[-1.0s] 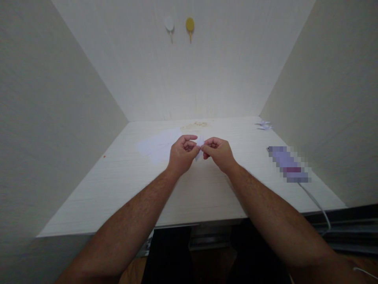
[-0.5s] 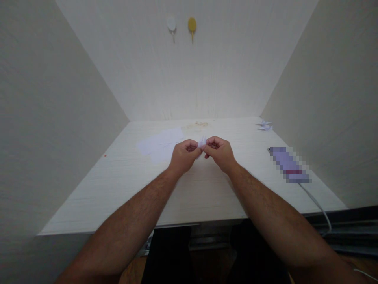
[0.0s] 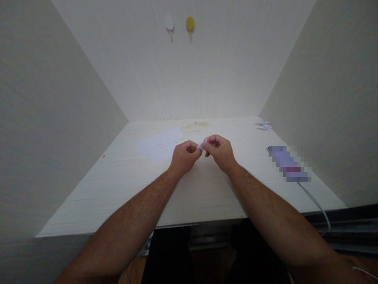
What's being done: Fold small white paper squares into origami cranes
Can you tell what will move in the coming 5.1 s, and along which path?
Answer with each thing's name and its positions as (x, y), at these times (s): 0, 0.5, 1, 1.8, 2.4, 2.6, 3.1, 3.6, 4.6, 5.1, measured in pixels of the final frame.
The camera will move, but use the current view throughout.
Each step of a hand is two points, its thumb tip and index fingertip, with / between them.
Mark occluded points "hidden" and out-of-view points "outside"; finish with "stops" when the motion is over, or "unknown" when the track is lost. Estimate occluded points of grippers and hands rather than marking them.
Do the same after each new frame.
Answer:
small white origami crane: (201, 145) (204, 145) (203, 153) (198, 154) (203, 148) (204, 148) (202, 149) (201, 148) (198, 154) (201, 149)
left hand: (202, 150)/(198, 153) (205, 150)/(201, 154) (204, 152)/(201, 156) (195, 150)/(199, 147) (200, 149)/(201, 147) (203, 149)/(201, 148) (202, 150)/(197, 145) (200, 150)/(198, 141) (199, 148)/(194, 147) (202, 150)/(198, 147)
right hand: (202, 144)/(205, 144) (201, 146)/(203, 146) (203, 143)/(202, 144) (200, 153)/(199, 151) (202, 146)/(205, 148) (203, 146)/(206, 149) (203, 150)/(206, 151) (201, 149)/(203, 148) (201, 153)/(198, 150) (200, 148)/(205, 149)

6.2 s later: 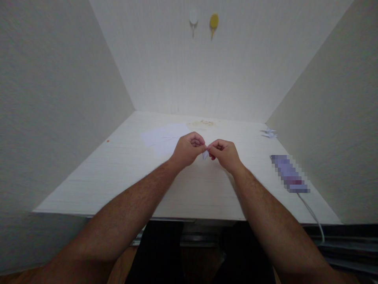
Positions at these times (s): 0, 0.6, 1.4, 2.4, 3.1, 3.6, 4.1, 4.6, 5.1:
small white origami crane: (206, 152) (205, 149) (207, 149) (206, 145) (205, 145) (205, 147) (207, 148) (206, 144) (206, 142)
left hand: (209, 148)/(203, 145) (207, 146)/(204, 143) (205, 147)/(204, 146) (206, 147)/(201, 141) (207, 146)/(203, 142) (206, 145)/(202, 143) (208, 146)/(203, 146) (204, 142)/(200, 141) (210, 147)/(202, 144)
right hand: (207, 148)/(209, 150) (207, 147)/(208, 147) (207, 146)/(209, 147) (206, 147)/(207, 141) (205, 149)/(206, 145) (207, 147)/(206, 146) (209, 146)/(207, 143) (204, 148)/(207, 143) (207, 145)/(213, 140)

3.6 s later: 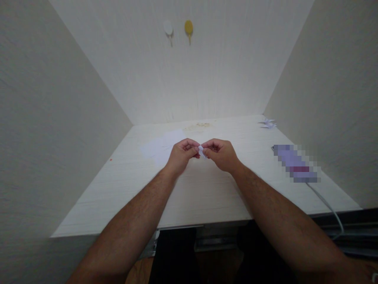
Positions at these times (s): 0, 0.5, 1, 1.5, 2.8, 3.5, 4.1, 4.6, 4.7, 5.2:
small white origami crane: (201, 150) (203, 151) (202, 147) (201, 145) (198, 142) (201, 145) (199, 151) stops
right hand: (203, 150)/(201, 149) (205, 149)/(203, 146) (200, 151)/(203, 146) (202, 149)/(208, 142) (204, 150)/(203, 154) (205, 143)/(206, 143) (201, 150)/(203, 151) stops

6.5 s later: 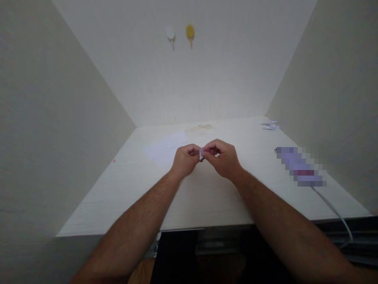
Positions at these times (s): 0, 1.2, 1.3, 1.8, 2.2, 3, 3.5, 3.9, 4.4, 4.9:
left hand: (208, 155)/(203, 154) (199, 150)/(202, 150) (200, 150)/(204, 149) (202, 154)/(206, 142) (205, 152)/(206, 144) (207, 157)/(203, 158) (206, 154)/(202, 154) (206, 152)/(204, 152) stops
right hand: (203, 153)/(204, 152) (206, 149)/(211, 149) (206, 148)/(210, 148) (208, 147)/(211, 148) (207, 151)/(209, 152) (209, 154)/(208, 156) (208, 153)/(206, 156) (206, 152)/(207, 153) stops

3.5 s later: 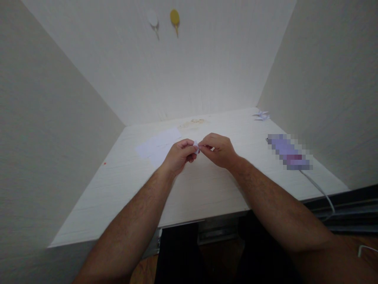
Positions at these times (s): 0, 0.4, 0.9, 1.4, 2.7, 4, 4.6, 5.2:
left hand: (200, 148)/(196, 149) (200, 146)/(198, 146) (200, 145)/(196, 146) (198, 145)/(196, 146) (197, 144)/(194, 144) (202, 145)/(198, 145) (202, 145)/(202, 141) (203, 146)/(202, 144)
right hand: (201, 147)/(200, 150) (200, 146)/(201, 147) (198, 145)/(200, 144) (200, 144)/(200, 146) (196, 144)/(198, 147) (198, 143)/(200, 145) (203, 141)/(202, 137) (204, 141)/(201, 138)

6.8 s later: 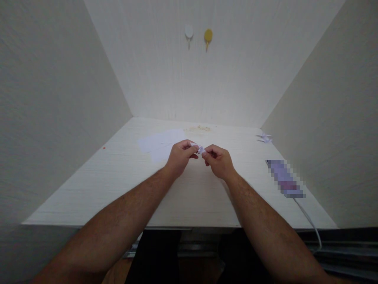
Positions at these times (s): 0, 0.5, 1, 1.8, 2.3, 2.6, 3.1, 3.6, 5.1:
small white origami crane: (200, 150) (201, 151) (202, 153) (201, 156) (204, 160) (205, 156) (204, 154) (204, 153) (206, 147)
left hand: (201, 147)/(199, 149) (202, 148)/(198, 151) (204, 152)/(201, 153) (204, 154)/(199, 155) (204, 158)/(201, 157) (204, 154)/(200, 153) (203, 151)/(200, 151) (203, 151)/(199, 150) (200, 148)/(201, 146)
right hand: (203, 153)/(203, 157) (203, 154)/(203, 157) (201, 156)/(202, 159) (199, 159)/(204, 164) (204, 163)/(208, 166) (204, 160)/(210, 164) (206, 157)/(211, 160) (207, 158)/(212, 161) (211, 146)/(212, 154)

